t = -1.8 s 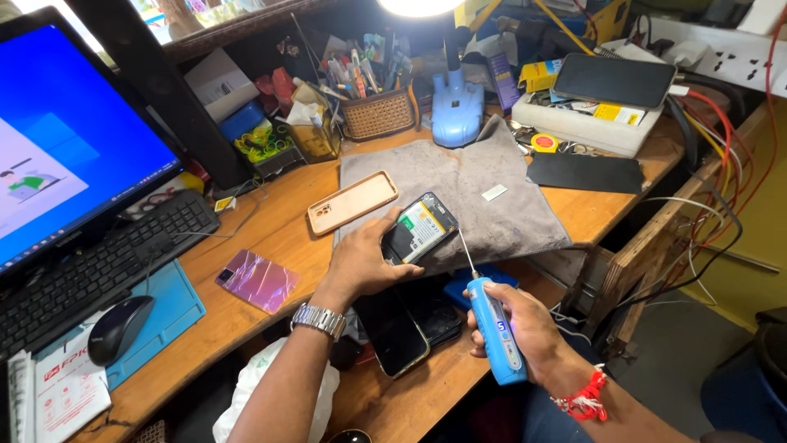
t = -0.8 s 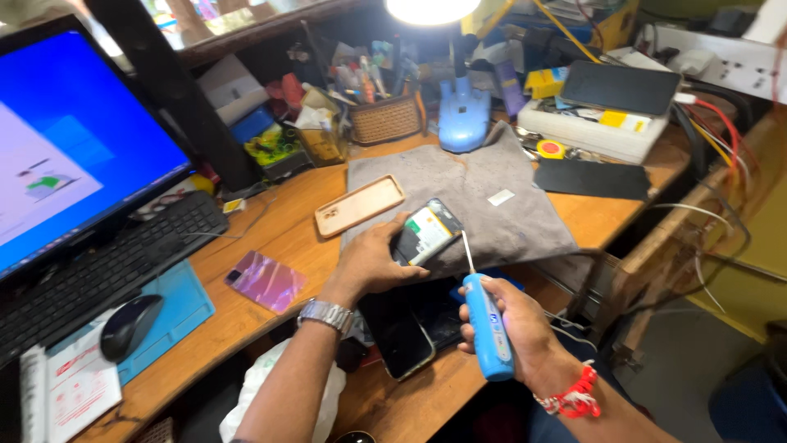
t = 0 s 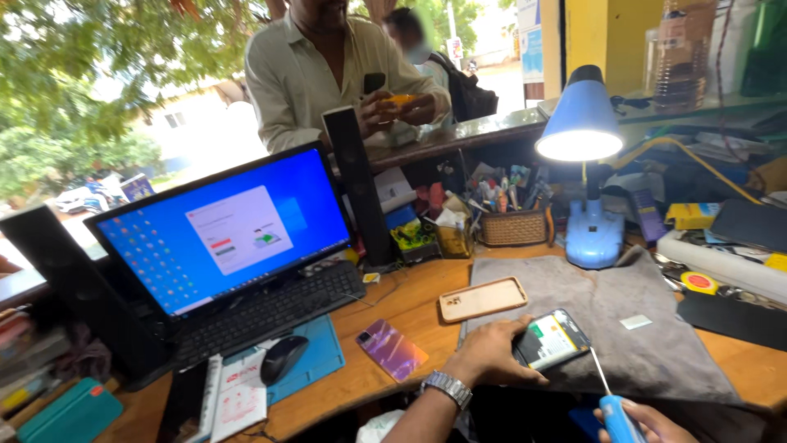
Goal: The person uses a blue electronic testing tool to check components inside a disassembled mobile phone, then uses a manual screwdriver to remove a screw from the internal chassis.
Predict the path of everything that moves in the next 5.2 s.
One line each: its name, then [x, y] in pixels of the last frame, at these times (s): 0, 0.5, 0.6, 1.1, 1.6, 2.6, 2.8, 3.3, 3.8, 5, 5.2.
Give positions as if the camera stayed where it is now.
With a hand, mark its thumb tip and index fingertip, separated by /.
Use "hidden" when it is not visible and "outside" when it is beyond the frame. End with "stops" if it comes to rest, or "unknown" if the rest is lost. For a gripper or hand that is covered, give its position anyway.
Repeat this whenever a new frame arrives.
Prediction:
blue electric tool with metal shaft: [620, 421] [634, 429] [632, 424] [626, 436] [628, 433] outside outside outside [624, 441] [613, 417] [613, 420]
left hand: [542, 385]/[527, 316] [541, 382]/[527, 312] [541, 381]/[528, 313] [540, 383]/[526, 313] [538, 383]/[524, 317] [527, 376]/[534, 311] [538, 385]/[549, 317] stops
right hand: [617, 390]/[592, 389] [627, 396]/[604, 412] [626, 391]/[604, 408] [619, 390]/[591, 408] [623, 390]/[598, 404] [624, 391]/[597, 407] [632, 401]/[605, 411] [635, 402]/[606, 411] [624, 393]/[595, 403] [608, 373]/[589, 384] [608, 374]/[589, 385]

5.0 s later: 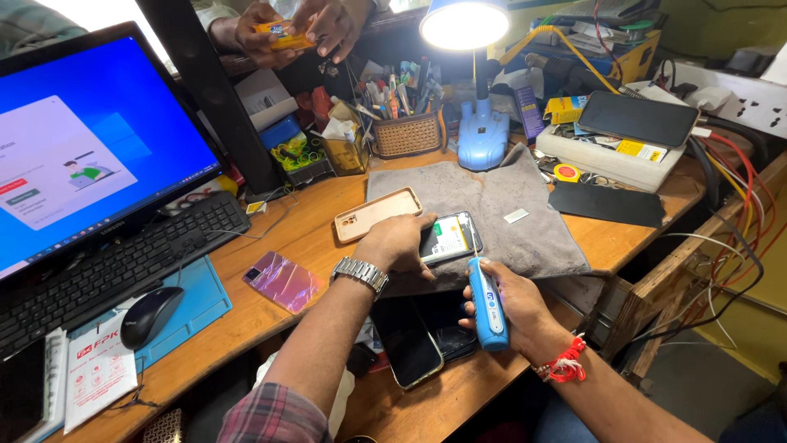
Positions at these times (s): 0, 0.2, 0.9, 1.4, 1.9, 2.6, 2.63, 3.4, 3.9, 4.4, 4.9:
disassembled phone with exposed battery: [444, 239] [443, 239] [421, 241] [427, 255] [427, 255] [427, 255] [427, 255] [427, 255] [417, 247] [443, 280] [489, 357]
blue electric tool with metal shaft: [487, 302] [487, 304] [524, 326] [515, 373] [506, 381] [540, 299] [541, 295] [574, 215] [588, 214] stops
left hand: [427, 284]/[433, 215] [426, 284]/[433, 216] [473, 254]/[458, 224] [474, 301]/[475, 310] [449, 302]/[452, 314] [196, 291]/[223, 301] [229, 289]/[258, 298] [496, 378]/[484, 364] [434, 297]/[400, 274] [426, 292]/[422, 279] [450, 324]/[457, 313]
right hand: [485, 262]/[470, 275] [485, 263]/[469, 276] [520, 304]/[502, 302] [512, 378]/[497, 359] [512, 384]/[497, 360] [521, 391]/[510, 359] [522, 392]/[511, 360] [555, 225]/[573, 200] [444, 270]/[428, 210] [457, 323]/[470, 258] [506, 374]/[504, 327]

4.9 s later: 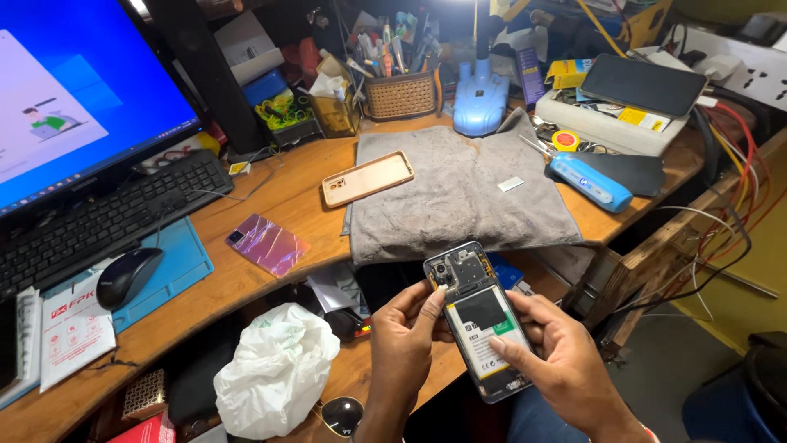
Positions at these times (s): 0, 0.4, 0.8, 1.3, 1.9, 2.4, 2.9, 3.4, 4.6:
disassembled phone with exposed battery: [482, 322] [495, 336] [496, 343] [498, 347] [500, 348] [527, 391] [482, 346] [411, 275] [442, 310]
blue electric tool with metal shaft: [588, 181] [588, 181] [588, 181] [588, 181] [588, 181] [588, 181] [583, 236] [577, 298] [586, 398]
left hand: [441, 290]/[449, 279] [445, 298]/[453, 289] [445, 303]/[454, 293] [447, 304]/[455, 295] [450, 304]/[456, 293] [436, 321]/[514, 357] [435, 305]/[508, 324] [359, 270]/[422, 246] [353, 258]/[467, 287]
right hand: [496, 341]/[496, 294] [521, 350]/[508, 310] [522, 359]/[510, 315] [525, 363]/[508, 319] [521, 364]/[508, 321] [535, 365]/[500, 346] [535, 208]/[538, 187] [570, 276]/[556, 265] [589, 415]/[562, 379]

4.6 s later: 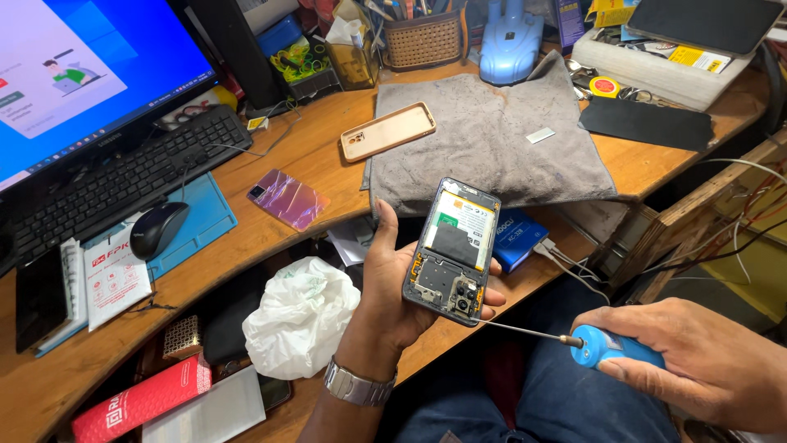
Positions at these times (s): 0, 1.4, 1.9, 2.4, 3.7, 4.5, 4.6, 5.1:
disassembled phone with exposed battery: [454, 251] [463, 253] [464, 245] [457, 249] [451, 227] [459, 237] [461, 240] [469, 244]
left hand: [366, 204]/[484, 236] [383, 199]/[498, 238] [393, 196]/[481, 231] [378, 198]/[492, 224] [365, 190]/[480, 206] [376, 190]/[490, 217] [378, 189]/[492, 219] [387, 187]/[502, 222]

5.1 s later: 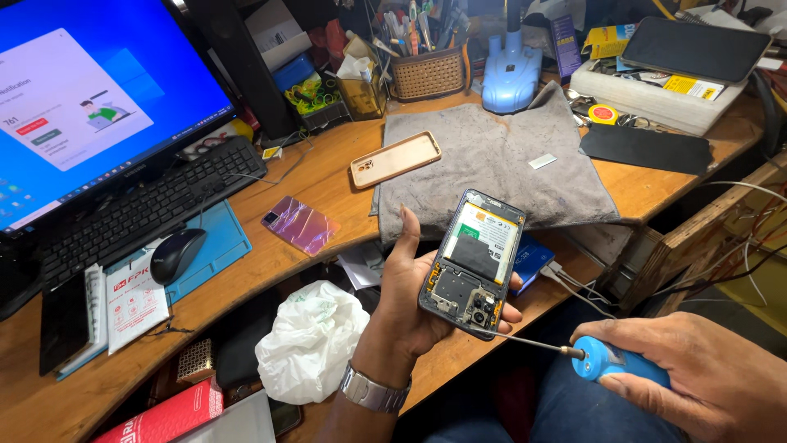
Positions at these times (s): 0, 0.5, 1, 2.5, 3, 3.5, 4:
disassembled phone with exposed battery: [473, 263] [476, 263] [401, 245] [394, 256] [404, 247] [461, 169] [472, 163]
blue electric tool with metal shaft: [609, 361] [609, 360] [598, 382] [574, 397] [579, 393] [587, 214] [555, 186]
left hand: [395, 210]/[505, 242] [396, 208]/[507, 239] [382, 257]/[423, 220] [381, 283]/[418, 233] [387, 261]/[426, 222] [466, 164]/[472, 164] [458, 168]/[444, 143]
right hand: [607, 384]/[578, 339] [607, 384]/[580, 338] [596, 376]/[571, 349] [573, 393]/[555, 381] [579, 388]/[559, 371] [574, 226]/[571, 201] [541, 196]/[537, 181]

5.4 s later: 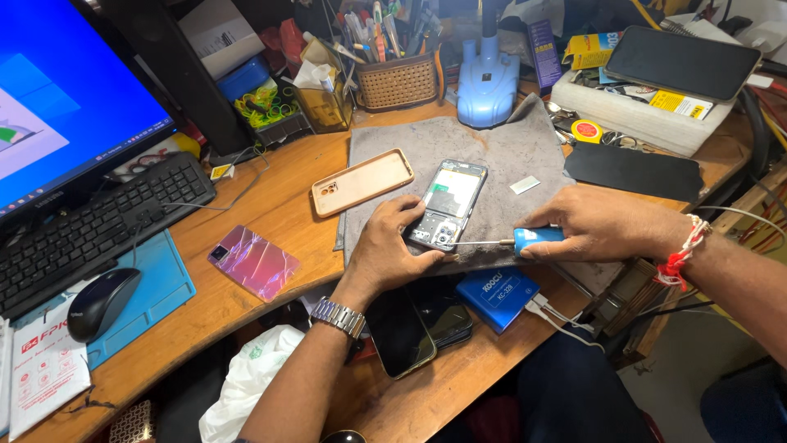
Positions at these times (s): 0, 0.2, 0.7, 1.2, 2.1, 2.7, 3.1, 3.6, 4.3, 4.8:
blue electric tool with metal shaft: [537, 240] [538, 241] [538, 242] [540, 242] [545, 244] [548, 247] [537, 247] [542, 242] [551, 405] [537, 425]
left hand: [441, 258]/[421, 210] [442, 258]/[421, 209] [443, 258]/[422, 210] [442, 258]/[423, 211] [441, 257]/[421, 210] [440, 257]/[421, 210] [440, 258]/[422, 211] [445, 259]/[422, 207] [505, 329]/[507, 313] [490, 341]/[501, 328]
right hand: [519, 259]/[514, 234] [518, 260]/[514, 232] [520, 259]/[512, 234] [523, 262]/[515, 235] [527, 263]/[521, 234] [530, 264]/[525, 234] [520, 264]/[519, 238] [529, 259]/[526, 229] [579, 399]/[530, 389] [557, 420]/[511, 412]

